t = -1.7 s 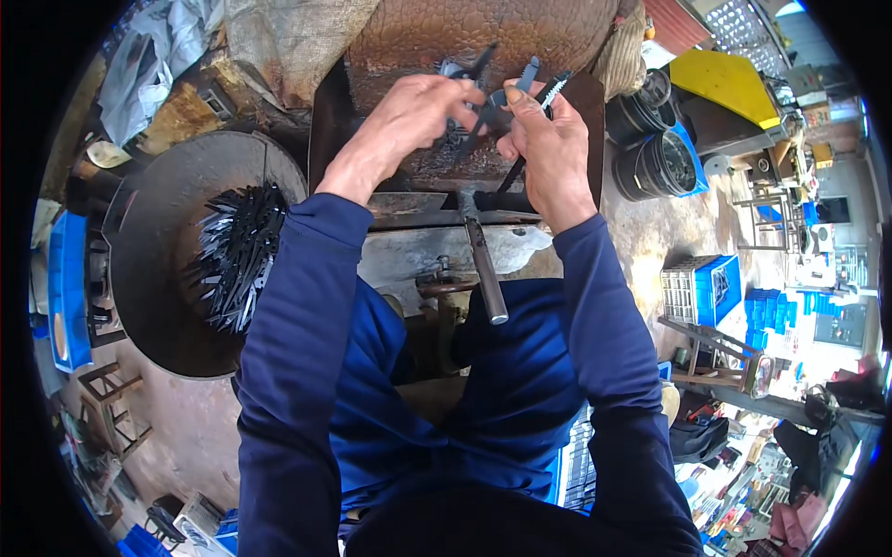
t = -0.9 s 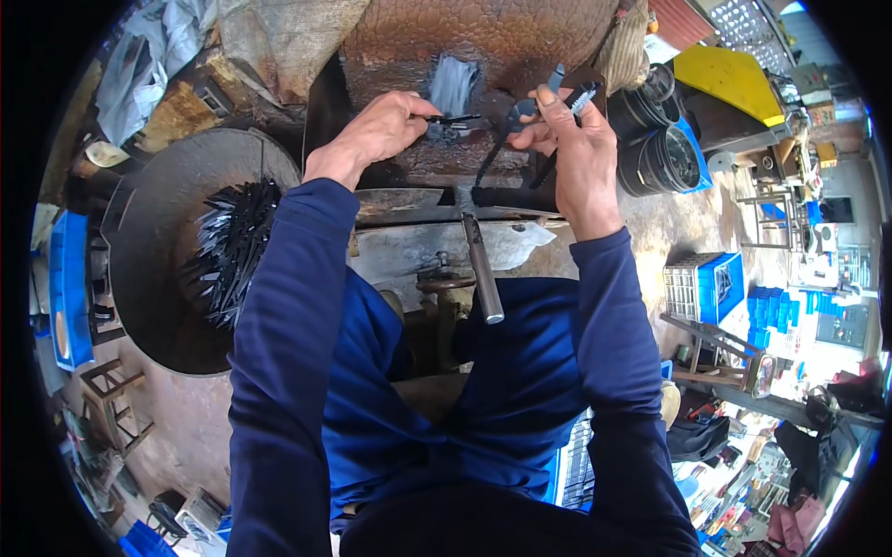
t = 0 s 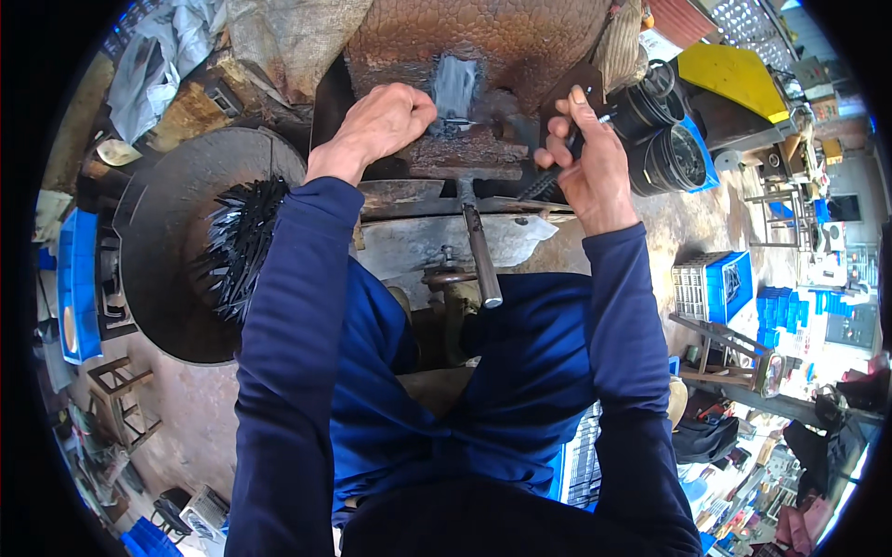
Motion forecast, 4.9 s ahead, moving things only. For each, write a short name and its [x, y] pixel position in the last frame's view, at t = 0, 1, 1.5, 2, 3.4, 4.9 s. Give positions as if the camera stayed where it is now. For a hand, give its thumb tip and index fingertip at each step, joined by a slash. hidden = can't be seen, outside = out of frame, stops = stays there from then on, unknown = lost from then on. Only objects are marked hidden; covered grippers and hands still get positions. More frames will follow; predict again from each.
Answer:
steel lever handle with clamp plate: [479, 253] [516, 149] [499, 17] [493, 22] [485, 23] [485, 26]
bunch of dark plier blanks: [569, 156] [547, 171] [526, 29] [519, 35] stops
flat metal plier blank: hidden hidden hidden hidden [248, 230] [233, 273]
left hand: [425, 115]/[423, 111] [436, 54]/[424, 53] [437, 55]/[424, 49] [330, 75]/[329, 76] [257, 235]/[252, 225] [233, 271]/[235, 270]
right hand: [578, 98]/[563, 108] [501, 162]/[506, 134] outside/[493, 2] outside/[488, 0] outside/[491, 1] outside

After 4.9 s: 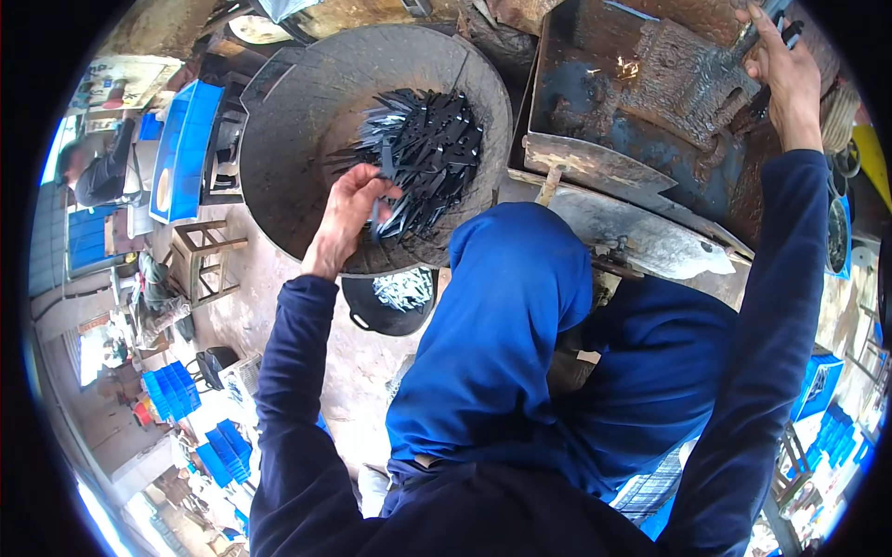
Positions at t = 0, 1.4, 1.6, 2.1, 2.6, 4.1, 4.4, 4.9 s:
steel lever handle with clamp plate: [746, 38] [755, 30] [778, 8] [761, 25] [760, 24] [774, 12] [776, 84] [688, 286]
bunch of dark plier blanks: [774, 63] [779, 58] [780, 57] [784, 52] [786, 53] [786, 47] [773, 114] [705, 278]
flat metal plier blank: [383, 181] [674, 70] [777, 37] [724, 32] [727, 26] outside outside [684, 54]
left hand: [383, 178]/[386, 178] [655, 84]/[648, 82] [760, 47]/[747, 48] [716, 36]/[704, 43] [725, 47]/[714, 47] [721, 19]/[712, 25] [712, 15]/[702, 21] [681, 66]/[659, 66]
right hand: [756, 10]/[758, 15] [755, 11]/[747, 15] [761, 19]/[757, 21] [760, 19]/[751, 20] [761, 17]/[765, 40] [756, 15]/[751, 23] [776, 72]/[765, 72] [697, 277]/[692, 249]

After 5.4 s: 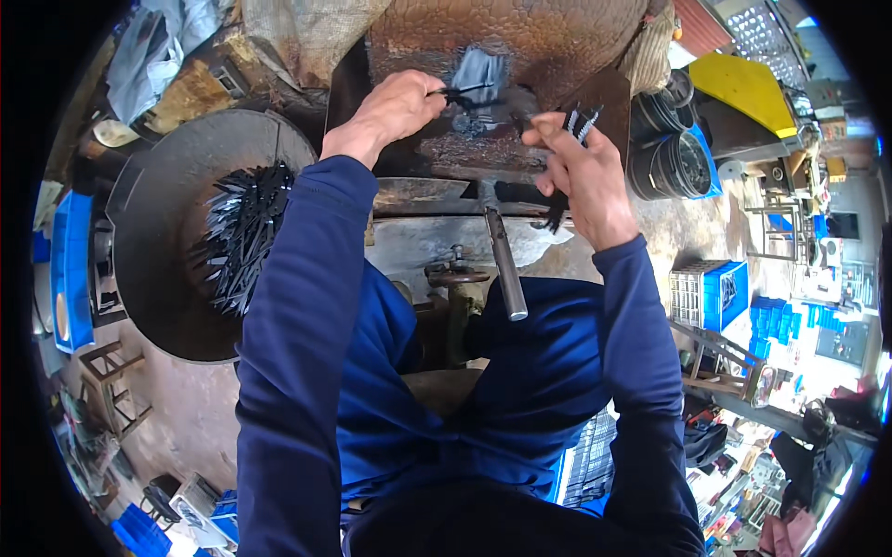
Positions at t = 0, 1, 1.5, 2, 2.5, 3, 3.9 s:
steel lever handle with clamp plate: [503, 260] [503, 260] [503, 260] [506, 264] [554, 135] [536, 20] [530, 28]
bunch of dark plier blanks: [569, 160] [576, 147] [586, 162] [528, 266] [581, 150] [568, 40] [561, 67]
flat metal plier blank: [452, 92] [463, 112] hidden hidden hidden hidden hidden
left hand: [450, 97]/[441, 101] [444, 117]/[453, 115] [446, 104]/[445, 102] [425, 87]/[415, 93] [452, 39]/[435, 44] [443, 36]/[434, 37] [214, 245]/[211, 229]
right hand: [547, 129]/[537, 126] [574, 94]/[557, 98] [601, 108]/[586, 112] [511, 261]/[498, 234] [535, 138]/[536, 111] outside outside

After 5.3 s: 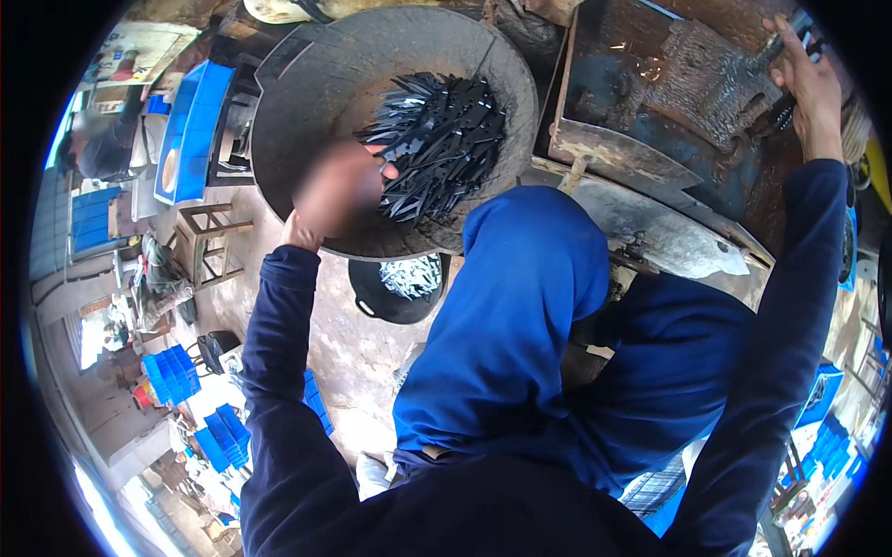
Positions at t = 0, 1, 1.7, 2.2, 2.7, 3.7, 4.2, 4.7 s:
bunch of dark plier blanks: [792, 95] [795, 92] [799, 103] [798, 101] [794, 100] [795, 72] [790, 83] [795, 86]
flat metal plier blank: [382, 167] [474, 193] [474, 193] [474, 193] [474, 193] hidden hidden hidden
flat metal plier blank: hidden hidden hidden hidden [355, 146] outside [731, 33] [750, 38]
left hand: [375, 158]/[387, 150] [365, 152]/[365, 127] [374, 161]/[373, 128] [370, 159]/[369, 147] [347, 165]/[344, 162] outside [736, 35]/[744, 44] [756, 45]/[754, 36]

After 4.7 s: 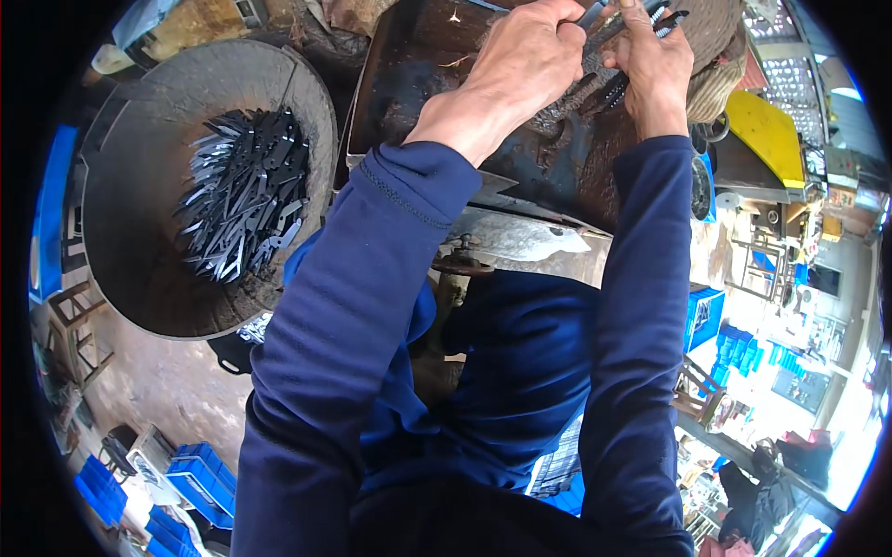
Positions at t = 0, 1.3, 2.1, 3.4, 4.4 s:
steel lever handle with clamp plate: [613, 28] [645, 29] [548, 285] stops
bunch of dark plier blanks: [637, 63] [637, 76] [606, 208] [641, 194] [603, 263]
flat metal plier blank: [583, 21] outside [510, 86] [515, 104] [497, 92]
left hand: [589, 28]/[589, 18] [543, 3]/[542, 14] [498, 92]/[482, 88] [494, 97]/[502, 94] [484, 66]/[467, 58]
right hand: outside/[625, 4] [626, 21]/[624, 22] [563, 236]/[554, 216] [675, 148]/[662, 139] [580, 253]/[581, 232]

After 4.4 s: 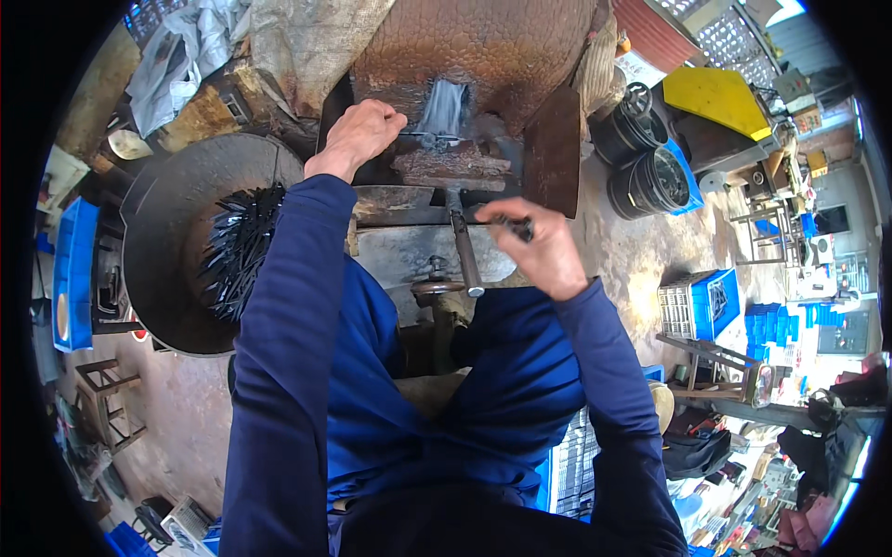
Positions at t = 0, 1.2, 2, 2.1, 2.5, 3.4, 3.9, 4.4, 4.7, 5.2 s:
steel lever handle with clamp plate: [463, 246] [481, 43] [482, 46] [482, 46] [482, 49] [485, 50] [483, 50] [477, 52] [468, 52] [467, 54]
bunch of dark plier blanks: [519, 227] [513, 67] [513, 77] [513, 76] [517, 77] [519, 77] [518, 76] [510, 77] [501, 79] [500, 81]
left hand: [400, 119]/[392, 117] [418, 71]/[410, 66] [215, 261]/[212, 245] [218, 273]/[212, 250] [222, 279]/[211, 251] [219, 276]/[211, 261] [221, 268]/[213, 250] [213, 262]/[210, 256] [210, 266]/[207, 264] [202, 271]/[197, 268]
right hand: [497, 225]/[489, 208] [486, 24]/[493, 20] [485, 22]/[489, 17] [486, 22]/[491, 18] [487, 24]/[494, 19] [494, 25]/[495, 24] [490, 24]/[489, 24] [486, 21]/[484, 25] [477, 22]/[483, 27] [474, 21]/[485, 23]

